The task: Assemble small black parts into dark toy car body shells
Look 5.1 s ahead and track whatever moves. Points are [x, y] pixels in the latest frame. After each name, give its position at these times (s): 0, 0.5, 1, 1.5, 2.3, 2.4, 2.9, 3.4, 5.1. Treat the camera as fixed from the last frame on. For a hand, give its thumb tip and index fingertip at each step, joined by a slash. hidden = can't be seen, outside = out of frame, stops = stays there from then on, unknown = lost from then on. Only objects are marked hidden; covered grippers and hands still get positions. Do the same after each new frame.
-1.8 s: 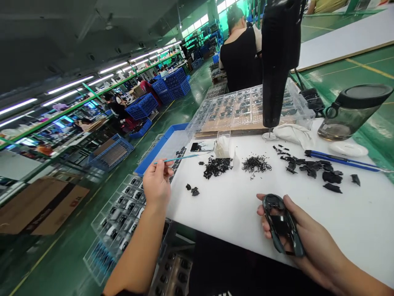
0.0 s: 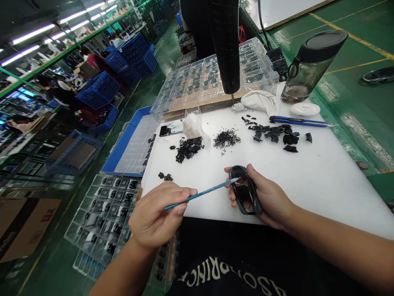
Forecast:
thin blue brush: hidden [167, 182] [155, 127] [158, 130] [179, 181] [189, 183] [195, 182] [195, 185] hidden

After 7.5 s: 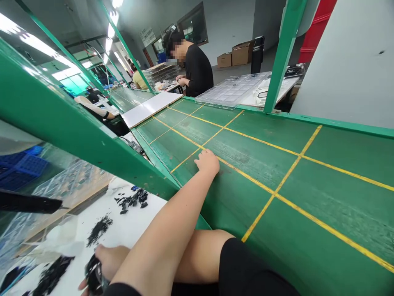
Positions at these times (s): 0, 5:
left hand: [213, 158]/[209, 151] outside

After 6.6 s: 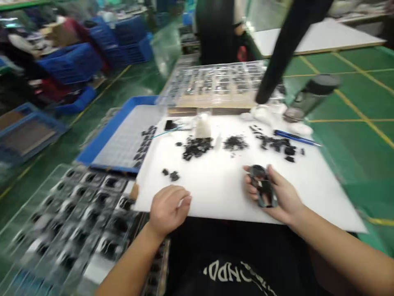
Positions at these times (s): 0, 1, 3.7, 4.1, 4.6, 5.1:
dark toy car body shell: hidden [256, 193] [244, 198] [244, 198] [242, 197] [240, 197]
left hand: [191, 199]/[194, 194] [185, 190]/[185, 194] [259, 102]/[256, 99] unknown

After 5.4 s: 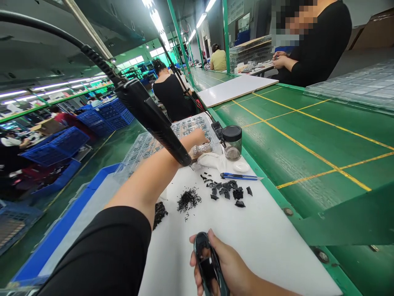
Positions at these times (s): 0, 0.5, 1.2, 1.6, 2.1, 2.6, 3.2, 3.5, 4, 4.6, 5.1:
dark toy car body shell: [209, 266] [211, 259] [221, 253] [215, 254] [217, 259] [217, 257] [216, 258] [216, 256] [214, 259] [214, 264] [214, 262]
small dark toy car door: hidden hidden hidden hidden [171, 246] [167, 243] [166, 244] [171, 244] [175, 244] [190, 243] [203, 241]
right hand: [210, 228]/[190, 241] [208, 226]/[193, 237] [218, 220]/[203, 231] [213, 223]/[197, 232] [212, 222]/[194, 234] [214, 223]/[197, 233] [212, 222]/[194, 234] [214, 223]/[197, 233] [211, 225]/[194, 236] [210, 224]/[196, 254] [210, 223]/[196, 251]

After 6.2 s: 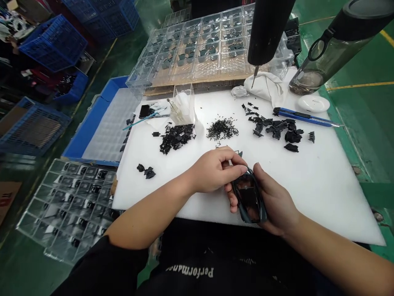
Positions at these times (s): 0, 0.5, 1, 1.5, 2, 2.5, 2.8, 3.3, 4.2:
dark toy car body shell: [248, 196] [248, 195] [247, 193] [247, 191] [248, 188] stops
left hand: [247, 168]/[245, 170] [249, 165]/[245, 168] [249, 166]/[244, 166] [249, 160]/[244, 165] [243, 149]/[242, 157] [208, 164]/[211, 159] [194, 185]/[197, 188] [200, 189]/[203, 188] [201, 187]/[203, 187]
right hand: [252, 160]/[226, 188] [252, 160]/[227, 187] [250, 159]/[226, 184] [251, 158]/[227, 181] [252, 158]/[231, 174] [253, 158]/[229, 163] stops

